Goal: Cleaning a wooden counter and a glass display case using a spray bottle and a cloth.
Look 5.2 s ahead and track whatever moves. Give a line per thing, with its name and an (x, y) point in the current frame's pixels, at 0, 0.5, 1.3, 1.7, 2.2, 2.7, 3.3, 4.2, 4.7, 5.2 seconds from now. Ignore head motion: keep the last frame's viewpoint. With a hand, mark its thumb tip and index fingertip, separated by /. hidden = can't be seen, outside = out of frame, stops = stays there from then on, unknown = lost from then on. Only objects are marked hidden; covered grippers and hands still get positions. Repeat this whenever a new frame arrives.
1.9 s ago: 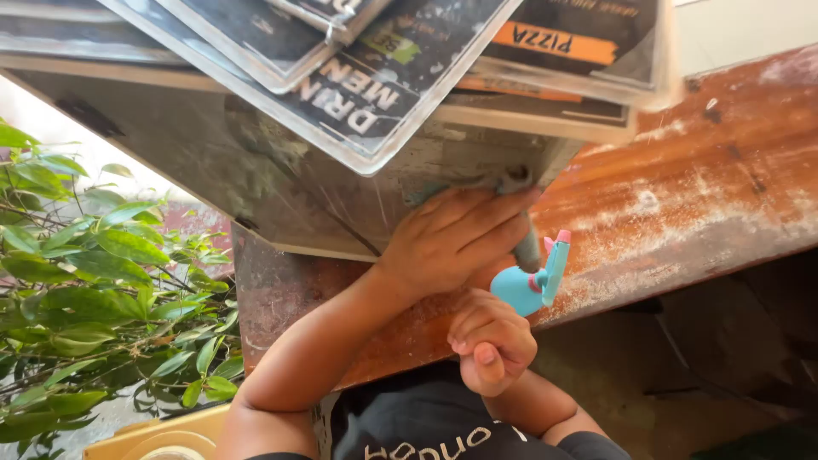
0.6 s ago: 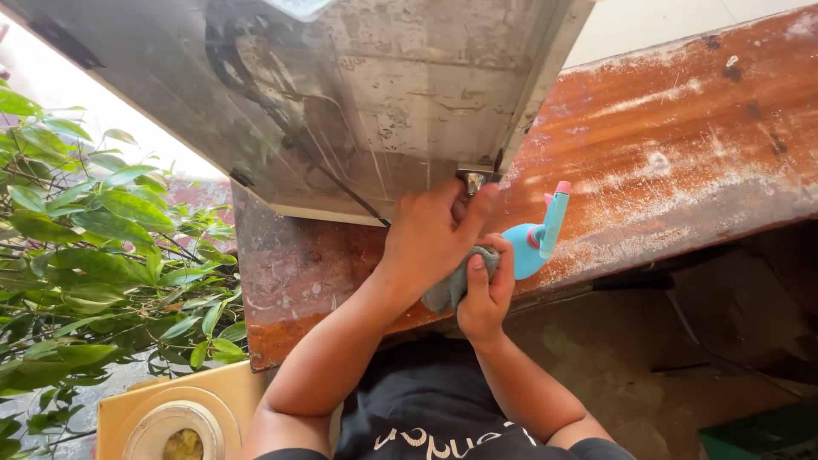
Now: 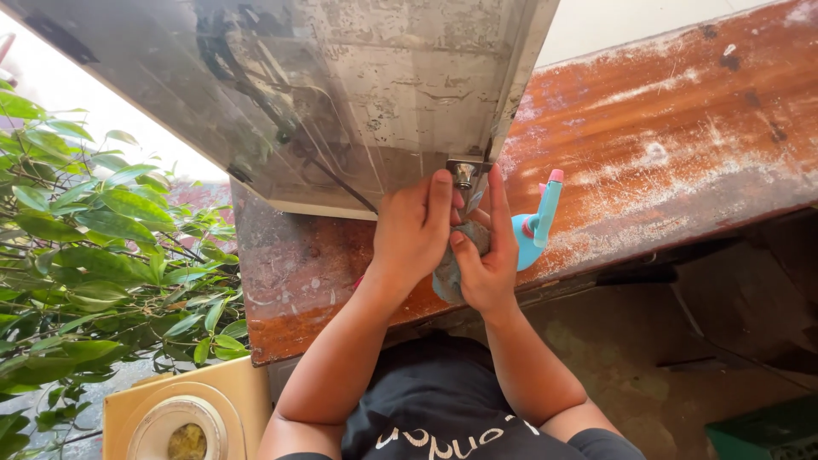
blue and grey striped cloth: (455, 264) (459, 252) (485, 275) (471, 291) (414, 325) (431, 298) (449, 267) (305, 280) (199, 161) (325, 219)
left hand: (443, 175)/(459, 213) (469, 179)/(456, 206) (477, 171)/(452, 203) (461, 164)/(460, 189) (491, 183)/(459, 206) (487, 181)/(447, 206) (438, 271)/(451, 245) (313, 285)/(285, 255) (190, 160)/(174, 142) (323, 230)/(314, 220)
right hand: (458, 232)/(499, 172) (459, 216)/(493, 155) (519, 274)/(516, 257) (491, 292)/(486, 277) (416, 328)/(404, 317) (439, 284)/(432, 276) (469, 244)/(475, 233) (308, 281)/(310, 262) (297, 249)/(300, 224) (343, 235)/(349, 221)

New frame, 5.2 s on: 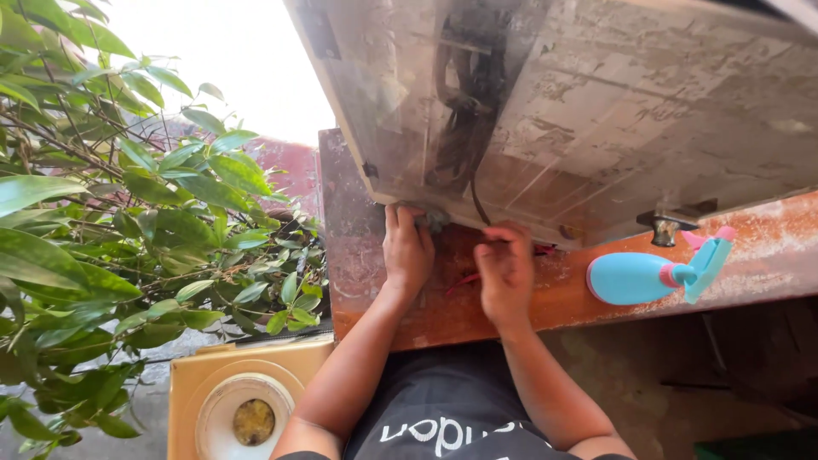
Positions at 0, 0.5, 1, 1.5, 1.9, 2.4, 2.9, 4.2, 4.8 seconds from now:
blue and grey striped cloth: (431, 218) (420, 226) (432, 215) (503, 245) (420, 230) (577, 278) (611, 256) (589, 249) (467, 309)
Marlboro glass display case: (543, 109) (543, 109) (543, 109) (543, 109) (543, 109) (543, 109) (543, 109) (548, 130) (407, 189)
left hand: (425, 229)/(421, 219) (396, 231)/(398, 217) (436, 220)/(422, 211) (513, 256)/(499, 249) (404, 223)/(400, 212) (575, 283)/(570, 269) (618, 261)/(599, 251) (608, 241)/(571, 244) (465, 299)/(418, 310)
right hand: (478, 245)/(484, 231) (556, 260)/(564, 256) (540, 262)/(545, 260) (585, 268)/(584, 261) (613, 284)/(627, 280) (617, 262)/(622, 245) (644, 209)/(639, 202) (656, 127)/(626, 111) (543, 246)/(555, 202)

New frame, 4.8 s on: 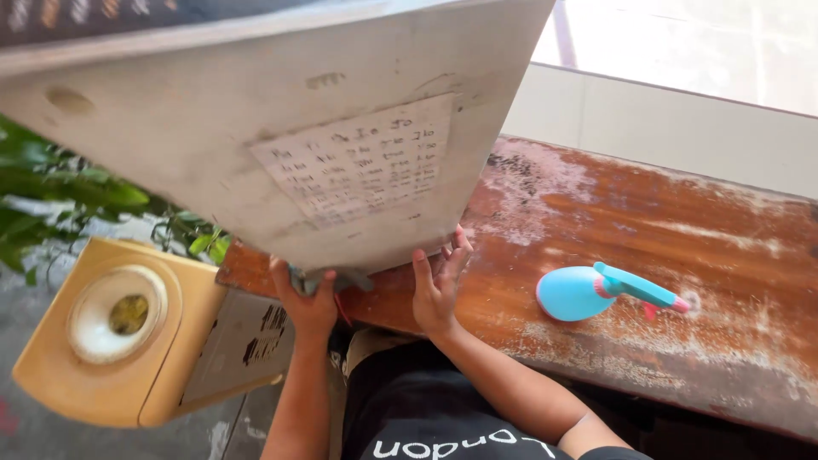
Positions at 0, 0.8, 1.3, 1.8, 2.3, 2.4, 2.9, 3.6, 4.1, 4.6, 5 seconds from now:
blue and grey striped cloth: (335, 280) (244, 277) (244, 266) (238, 278) (249, 288) (253, 287) (327, 336) (473, 343) (494, 345) (399, 392) (400, 385)
blue spray bottle with pink nozzle: (583, 291) (583, 291) (583, 291) (583, 291) (583, 291) (583, 291) (583, 291) (583, 291) (511, 286) (428, 385) (433, 402)
Marlboro glass display case: (326, 147) (248, 163) (247, 157) (238, 166) (239, 165) (237, 164) (252, 170) stops
left hand: (338, 270)/(291, 256) (223, 257)/(206, 239) (219, 241)/(236, 258) (219, 251)/(232, 264) (229, 257)/(232, 247) (232, 257)/(219, 242) (312, 307)/(292, 278) (473, 322)/(473, 312) (498, 346)/(502, 296) (405, 380)/(410, 350) (407, 365)/(412, 339)
right hand: (408, 250)/(448, 222) (354, 268)/(354, 253) (378, 258)/(376, 234) (378, 278)/(376, 258) (367, 297)/(359, 268) (368, 295)/(359, 268) (368, 306)/(376, 286) (575, 305)/(675, 313) (489, 274)/(566, 259) (406, 396)/(410, 319) (409, 356)/(408, 326)

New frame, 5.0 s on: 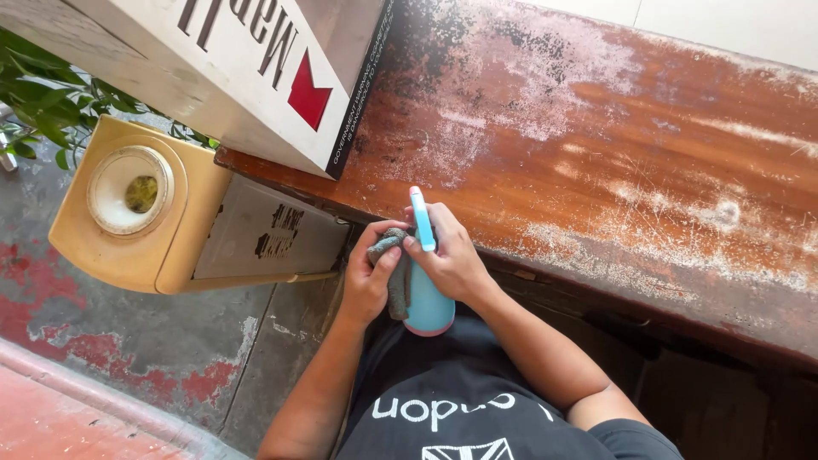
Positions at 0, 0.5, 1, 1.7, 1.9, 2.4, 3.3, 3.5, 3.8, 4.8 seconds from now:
blue and grey striped cloth: (394, 268) (401, 264) (412, 255) (477, 267) (484, 267) (489, 294) (432, 419) (438, 428) (446, 437) (618, 363)
blue spray bottle with pink nozzle: (428, 287) (446, 248) (450, 250) (519, 271) (529, 274) (539, 300) (496, 427) (501, 440) outside (646, 401)
left hand: (400, 249)/(408, 226) (400, 243)/(407, 222) (417, 239)/(423, 219) (491, 258)/(499, 237) (500, 259)/(509, 239) (508, 291)/(519, 269) (442, 406)/(454, 383) (449, 415)/(457, 391) (457, 425)/(456, 398) (635, 348)/(632, 321)
right hand: (403, 241)/(406, 215) (443, 187)/(441, 186) (450, 190)/(444, 189) (553, 217)/(533, 223) (567, 223)/(550, 221) (583, 252)/(562, 253) (544, 388)/(534, 381) (537, 421)/(540, 403) (521, 438)/(526, 414) (668, 341)/(646, 338)

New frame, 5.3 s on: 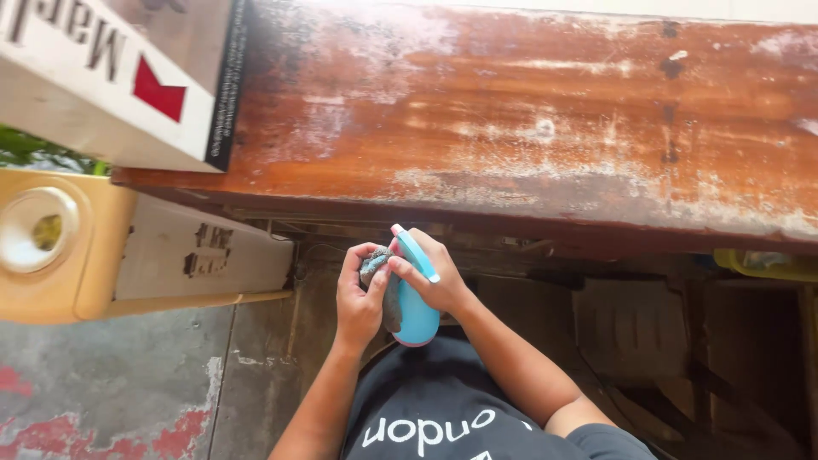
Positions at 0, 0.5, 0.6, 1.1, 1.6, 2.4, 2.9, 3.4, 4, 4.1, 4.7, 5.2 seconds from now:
blue and grey striped cloth: (382, 281) (394, 276) (415, 265) (533, 229) (569, 175) (514, 170) (505, 181) (519, 173) (510, 181) (510, 182) (504, 187) (506, 211)
blue spray bottle with pink nozzle: (415, 307) (424, 317) (455, 319) (596, 246) (664, 159) (652, 125) stops
left hand: (388, 267)/(383, 251) (390, 255)/(385, 238) (412, 245)/(408, 230) (548, 215)/(541, 195) (586, 170)/(568, 146) (535, 186)/(509, 144) (500, 189)/(505, 156) (517, 187)/(505, 174) (493, 196)/(490, 159) (491, 203)/(501, 158) (503, 192)/(503, 161) (504, 214)/(492, 207)
right hand: (386, 260)/(389, 255) (416, 257)/(420, 258) (439, 245)/(442, 257) (587, 189)/(576, 200) (621, 138)/(650, 106) (528, 182)/(531, 135) (514, 189)/(515, 164) (530, 176)/(536, 164) (533, 188)/(539, 143) (536, 180)/(532, 159) (506, 206)/(509, 171) (522, 194)/(519, 195)

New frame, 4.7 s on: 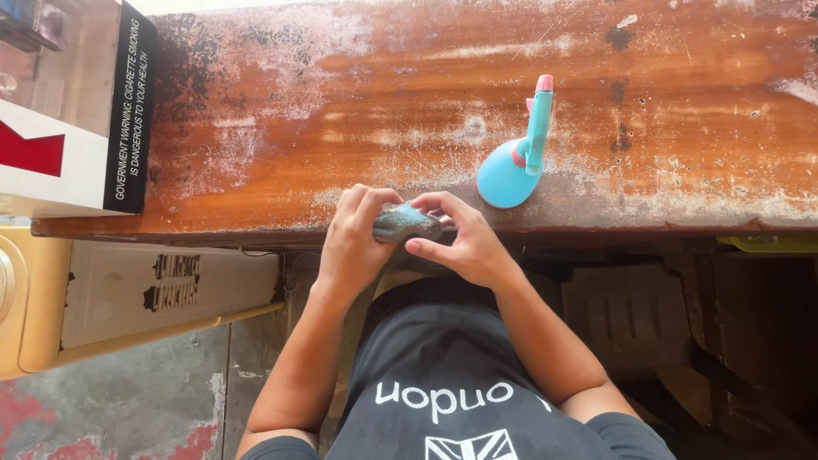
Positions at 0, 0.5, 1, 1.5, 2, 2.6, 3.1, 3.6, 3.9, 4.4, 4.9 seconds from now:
blue and grey striped cloth: (406, 225) (418, 247) (435, 236) (433, 235) (432, 226) (436, 208) (434, 220) (421, 198) (419, 206) (418, 206) (401, 188)
left hand: (410, 228)/(399, 199) (413, 253)/(408, 241) (408, 213)/(417, 209) (414, 189)/(396, 170) (430, 228)/(432, 209) (379, 200)/(405, 215) (398, 212)/(413, 205) (386, 207)/(366, 207) (399, 227)/(375, 172) (394, 206)/(389, 201) (373, 188)/(381, 173)
right hand: (406, 248)/(412, 207) (431, 229)/(430, 229) (437, 222)/(444, 243) (449, 236)/(443, 230) (440, 217)/(438, 215) (465, 202)/(460, 191) (470, 217)/(465, 197) (458, 198)/(466, 186) (450, 210)/(474, 174) (452, 201)/(451, 188) (434, 197)/(440, 163)

